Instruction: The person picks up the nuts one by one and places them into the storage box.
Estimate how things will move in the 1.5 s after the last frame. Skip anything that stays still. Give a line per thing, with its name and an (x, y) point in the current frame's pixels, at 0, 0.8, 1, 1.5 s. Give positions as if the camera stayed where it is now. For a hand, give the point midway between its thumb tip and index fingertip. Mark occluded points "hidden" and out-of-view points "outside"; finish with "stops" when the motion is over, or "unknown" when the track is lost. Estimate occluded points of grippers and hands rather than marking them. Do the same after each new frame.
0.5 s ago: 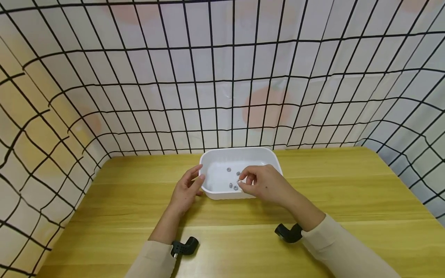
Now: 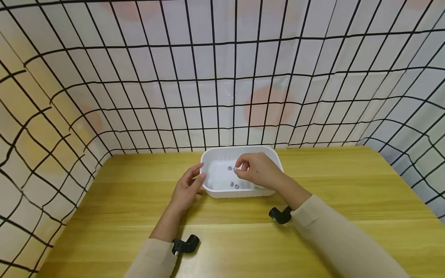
small silver metal nut: (236, 169) (230, 168) (230, 168) (229, 178)

